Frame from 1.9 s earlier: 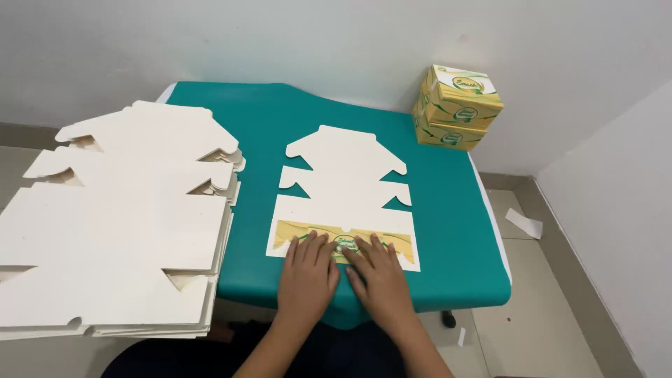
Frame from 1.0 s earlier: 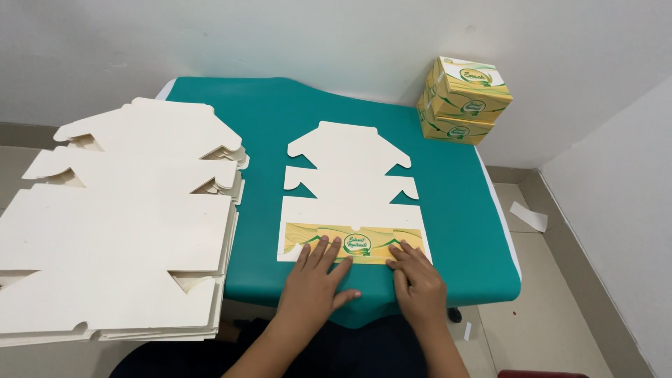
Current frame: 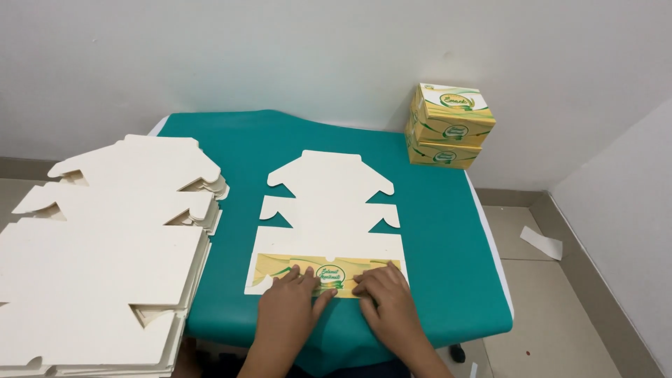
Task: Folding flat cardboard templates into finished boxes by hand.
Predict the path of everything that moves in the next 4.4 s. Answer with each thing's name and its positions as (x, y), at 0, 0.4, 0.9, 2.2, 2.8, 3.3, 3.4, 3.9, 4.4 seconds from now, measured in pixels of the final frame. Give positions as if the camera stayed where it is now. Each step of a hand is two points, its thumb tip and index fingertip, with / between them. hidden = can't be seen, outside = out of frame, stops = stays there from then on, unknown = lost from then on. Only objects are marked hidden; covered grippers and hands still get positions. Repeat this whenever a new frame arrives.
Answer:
left hand: (333, 293)/(313, 285) (329, 292)/(315, 282) (323, 290)/(309, 287) (274, 323)/(267, 317) (339, 311)/(326, 272) (349, 311)/(331, 269) (347, 312)/(328, 269) (344, 312)/(326, 271) (297, 281)/(276, 251)
right hand: (362, 298)/(359, 296) (349, 295)/(352, 273) (345, 295)/(349, 275) (365, 282)/(360, 267) (357, 232)/(349, 211) (348, 246)/(347, 226) (345, 274)/(344, 257) (343, 294)/(341, 274) (362, 296)/(374, 267)

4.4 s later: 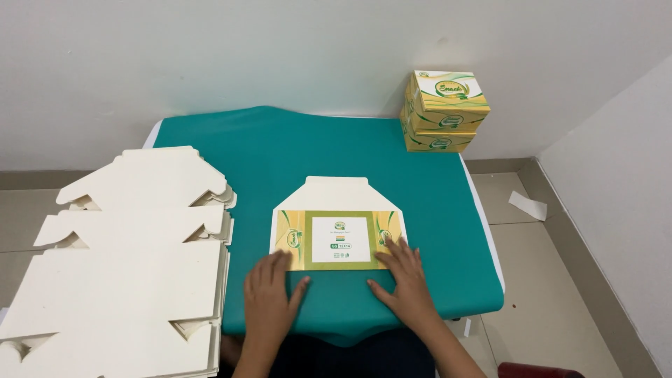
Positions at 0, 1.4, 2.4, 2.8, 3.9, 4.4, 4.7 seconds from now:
yellow and white cardboard box template: (338, 228) (334, 220) (332, 220) (345, 209) (356, 229) stops
left hand: (308, 279)/(286, 255) (334, 292)/(316, 265) (330, 292)/(307, 266) (326, 292)/(304, 256) (288, 284)/(289, 270) (261, 268)/(239, 245) (273, 284)/(268, 261)
right hand: (368, 283)/(376, 256) (350, 275)/(340, 258) (403, 216)/(411, 196) (404, 214)/(400, 207) (359, 292)/(336, 269) (291, 306)/(292, 268) (285, 298)/(290, 263)

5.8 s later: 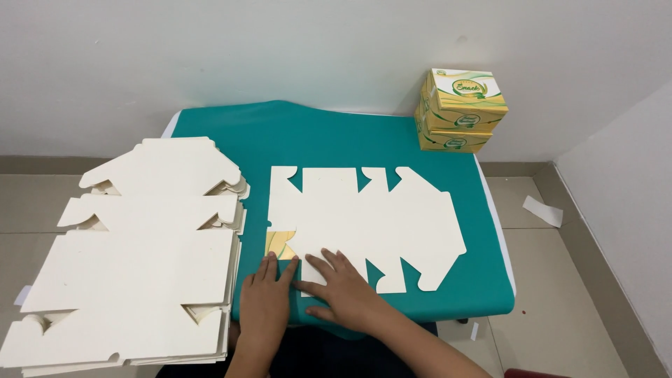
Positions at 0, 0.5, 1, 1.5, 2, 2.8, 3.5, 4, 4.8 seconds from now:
left hand: (284, 288)/(292, 257) (296, 279)/(283, 258) (293, 284)/(298, 255) (292, 285)/(297, 254) (343, 285)/(336, 269) (377, 288)/(366, 253) (390, 298)/(367, 255) (389, 308)/(368, 257) (414, 290)/(397, 252)
right hand: (304, 310)/(295, 286) (347, 249)/(355, 220) (320, 275)/(313, 258) (358, 271)/(354, 257) (360, 280)/(354, 257) (396, 257)/(406, 233) (387, 263)/(390, 248) (395, 271)/(395, 258) (423, 296)/(428, 270)

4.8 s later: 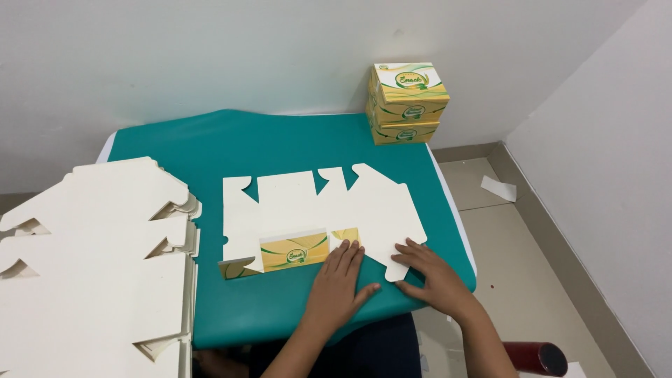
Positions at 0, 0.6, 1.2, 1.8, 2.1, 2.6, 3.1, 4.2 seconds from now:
yellow and white cardboard box template: (320, 218) (320, 218) (319, 221) (314, 221) (314, 222) (318, 224) (354, 251) (341, 237)
left hand: (380, 283)/(360, 247) (388, 282)/(367, 249) (385, 270)/(378, 246) (399, 276)/(392, 249) (400, 275)/(395, 249) (401, 303)/(402, 274) (321, 334)/(322, 326) (276, 292)/(254, 270)
right hand: (390, 288)/(393, 260) (392, 245)/(395, 238) (403, 256)/(403, 246) (390, 244)/(399, 224) (383, 211)/(389, 198) (380, 193)/(381, 170) (427, 262)/(405, 273) (278, 287)/(266, 271)

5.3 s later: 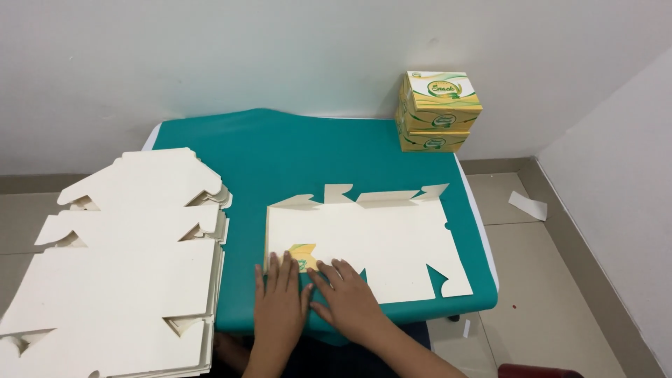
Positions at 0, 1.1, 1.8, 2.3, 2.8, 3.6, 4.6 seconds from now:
yellow and white cardboard box template: (364, 238) (358, 231) stops
left hand: (310, 287)/(293, 262) (327, 282)/(326, 267) (338, 285)/(336, 271) (359, 289)/(355, 261) (360, 290)/(364, 261) (363, 288)/(363, 260) (363, 287)/(354, 254)
right hand: (309, 302)/(311, 270) (342, 263)/(346, 257) (361, 272)/(363, 268) (375, 304)/(374, 274) (400, 253)/(415, 227) (415, 268)/(411, 256) (447, 253)/(466, 225)

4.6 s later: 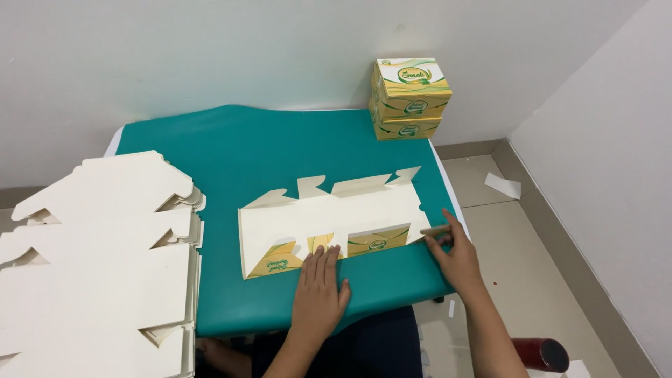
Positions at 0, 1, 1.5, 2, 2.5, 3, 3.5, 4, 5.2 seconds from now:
yellow and white cardboard box template: (334, 222) (319, 217) (313, 219) (307, 220) (305, 219) (306, 219) (313, 213) (320, 212) (314, 214)
left hand: (345, 280)/(334, 248) (343, 246)/(345, 230) (347, 252)/(345, 239) (346, 252)/(345, 242) (327, 253)/(319, 236) (296, 261)/(285, 249) (332, 252)/(332, 240) (349, 254)/(352, 240) (328, 287)/(323, 249)
right hand: (426, 240)/(443, 211) (398, 247)/(390, 233) (386, 243)/(378, 235) (371, 251)/(359, 235) (366, 247)/(369, 240) (366, 246)/(372, 243) (367, 248)/(371, 244) (368, 248)/(372, 245) (357, 273)/(355, 253)

